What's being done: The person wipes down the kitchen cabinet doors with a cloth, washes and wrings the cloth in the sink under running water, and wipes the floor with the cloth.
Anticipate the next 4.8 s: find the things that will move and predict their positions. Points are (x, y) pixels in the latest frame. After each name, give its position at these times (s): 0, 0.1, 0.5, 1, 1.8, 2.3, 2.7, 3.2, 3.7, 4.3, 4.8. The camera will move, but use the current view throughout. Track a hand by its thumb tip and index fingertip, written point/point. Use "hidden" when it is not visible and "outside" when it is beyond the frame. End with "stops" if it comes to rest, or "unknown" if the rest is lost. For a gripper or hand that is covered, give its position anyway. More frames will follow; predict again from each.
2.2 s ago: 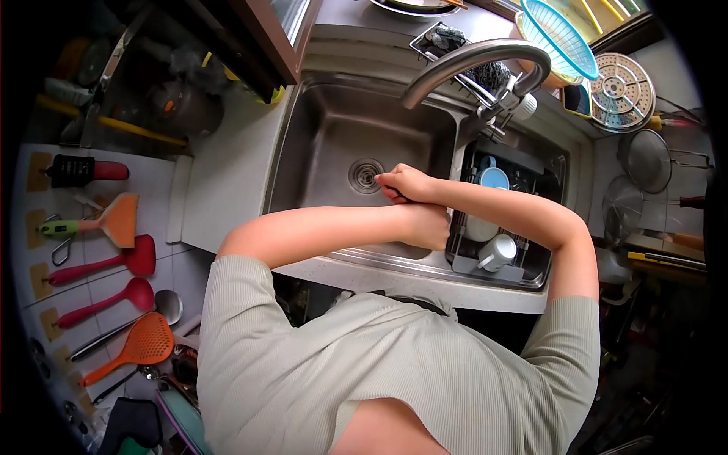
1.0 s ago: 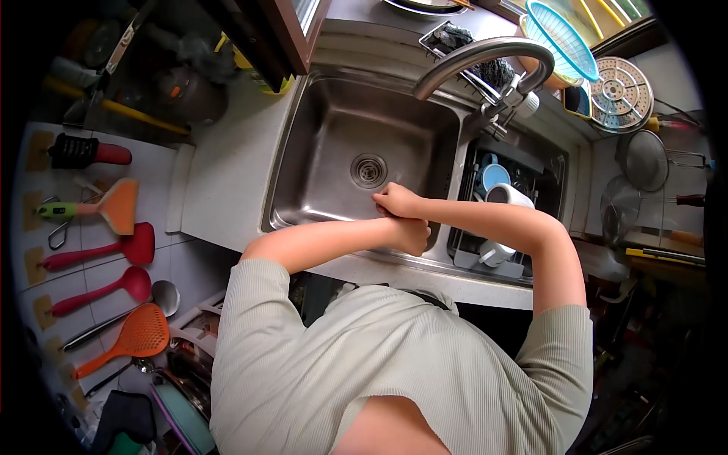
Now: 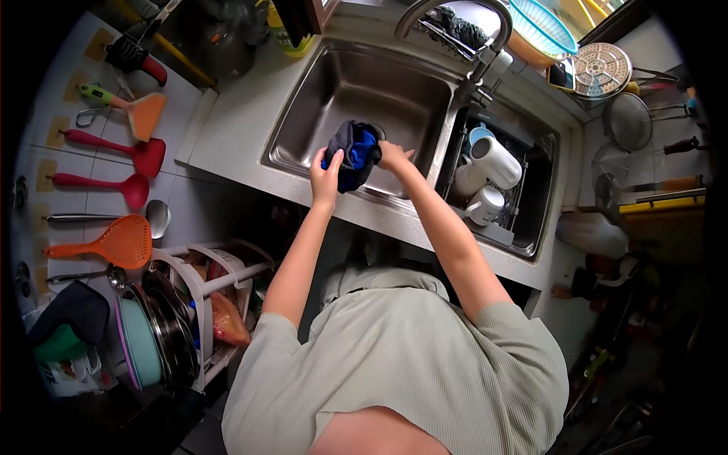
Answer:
blue and dark gray cloth: (354, 154) (350, 169) (364, 203) (339, 299) (372, 387) (362, 365) (361, 328) (376, 303) (378, 303) (381, 294) (375, 286)
left hand: (343, 151)/(338, 147) (338, 162)/(336, 159) (343, 206)/(344, 194) (333, 304)/(327, 279) (365, 368)/(367, 369) (355, 369)/(359, 356) (364, 336)/(365, 331) (369, 299)/(370, 298) (373, 300)/(372, 299) (362, 283)/(359, 281) (358, 290)/(362, 285)
right hand: (369, 147)/(366, 141) (366, 158)/(364, 154) (383, 192)/(379, 181) (355, 299)/(356, 284) (378, 387)/(383, 383) (371, 363)/(379, 359) (372, 328)/(379, 325) (375, 304)/(381, 298) (380, 310)/(384, 299) (395, 302)/(398, 298) (376, 297)/(383, 292)

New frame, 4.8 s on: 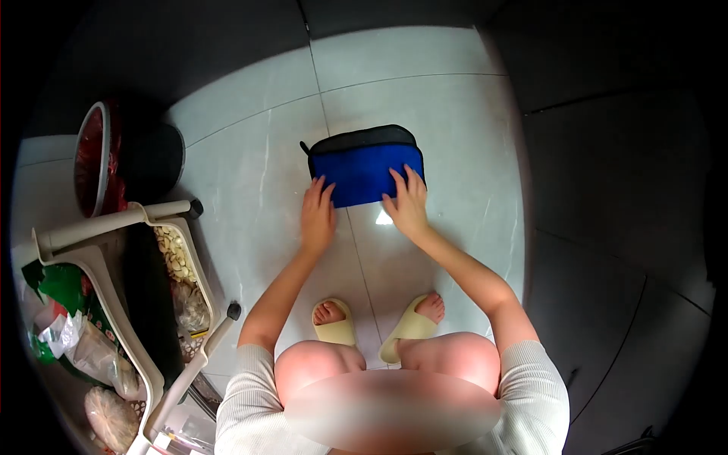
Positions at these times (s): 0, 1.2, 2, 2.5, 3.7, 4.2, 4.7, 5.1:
blue and dark gray cloth: (365, 166) (242, 208) (229, 138) (294, 100) (380, 71) (405, 114) (440, 70) (454, 151)
left hand: (331, 204)/(333, 184) (253, 226)/(233, 218) (239, 157)/(220, 145) (303, 120)/(287, 102) (378, 92)/(370, 68) (402, 143)/(398, 114) (436, 86)/(433, 63) (446, 177)/(447, 149)
right hand: (386, 194)/(395, 169) (244, 222)/(226, 208) (230, 141)/(216, 126) unknown

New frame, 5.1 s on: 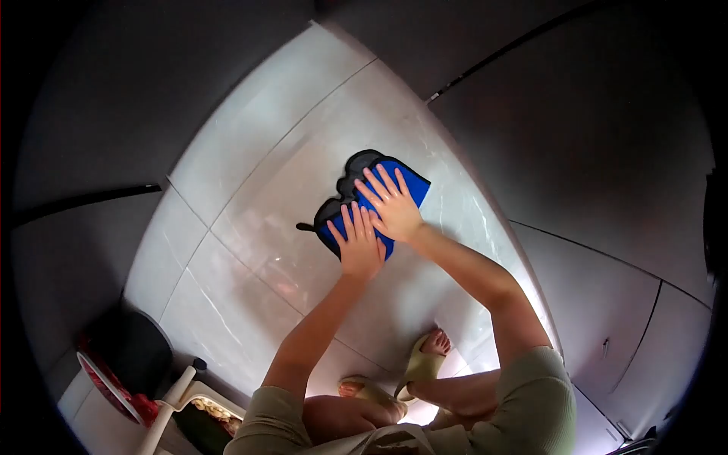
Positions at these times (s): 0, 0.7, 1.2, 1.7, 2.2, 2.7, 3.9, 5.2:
blue and dark gray cloth: (370, 202) (415, 192) (420, 176) (379, 213) (340, 291) (245, 231) (293, 347) (267, 355)
left hand: (377, 235)/(361, 205) (411, 225)/(411, 192) (410, 201)/(419, 171) (370, 238)/(375, 208) (344, 308)/(334, 284) (246, 247)/(234, 224) (310, 358)/(287, 349) (289, 362)/(271, 362)
right hand: (371, 210)/(357, 180) (417, 198)/(431, 170) (422, 182)/(439, 158) (376, 219)/(387, 190) (347, 301)/(339, 277) (249, 235)/(244, 207) (301, 357)/(277, 346) (279, 370)/(255, 365)

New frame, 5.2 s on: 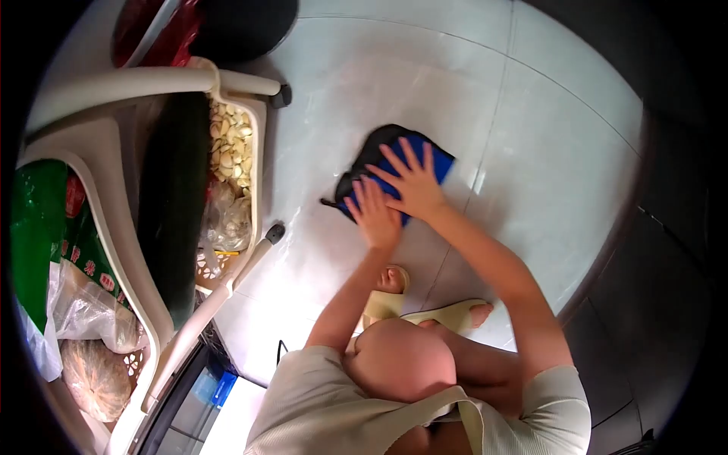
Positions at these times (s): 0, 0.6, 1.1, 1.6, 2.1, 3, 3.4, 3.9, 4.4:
blue and dark gray cloth: (390, 173) (499, 231) (516, 234) (514, 257) (483, 287) (479, 310) (533, 272) (492, 319) (538, 305)
left hand: (392, 202)/(373, 181) (480, 252)/(487, 225) (497, 247)/(512, 227) (495, 256)/(515, 247) (461, 290)/(484, 283) (447, 311)/(473, 307) (507, 282)/(529, 268) (464, 326)/(487, 317) (512, 310)/(536, 305)
right hand: (385, 198)/(373, 167) (491, 245)/(502, 222) (507, 242)/(526, 226) (505, 257)/(528, 251) (471, 287)/(496, 283) (471, 314)/(492, 308) (527, 273)/(547, 265) (489, 322)/(507, 318) (535, 307)/(550, 306)

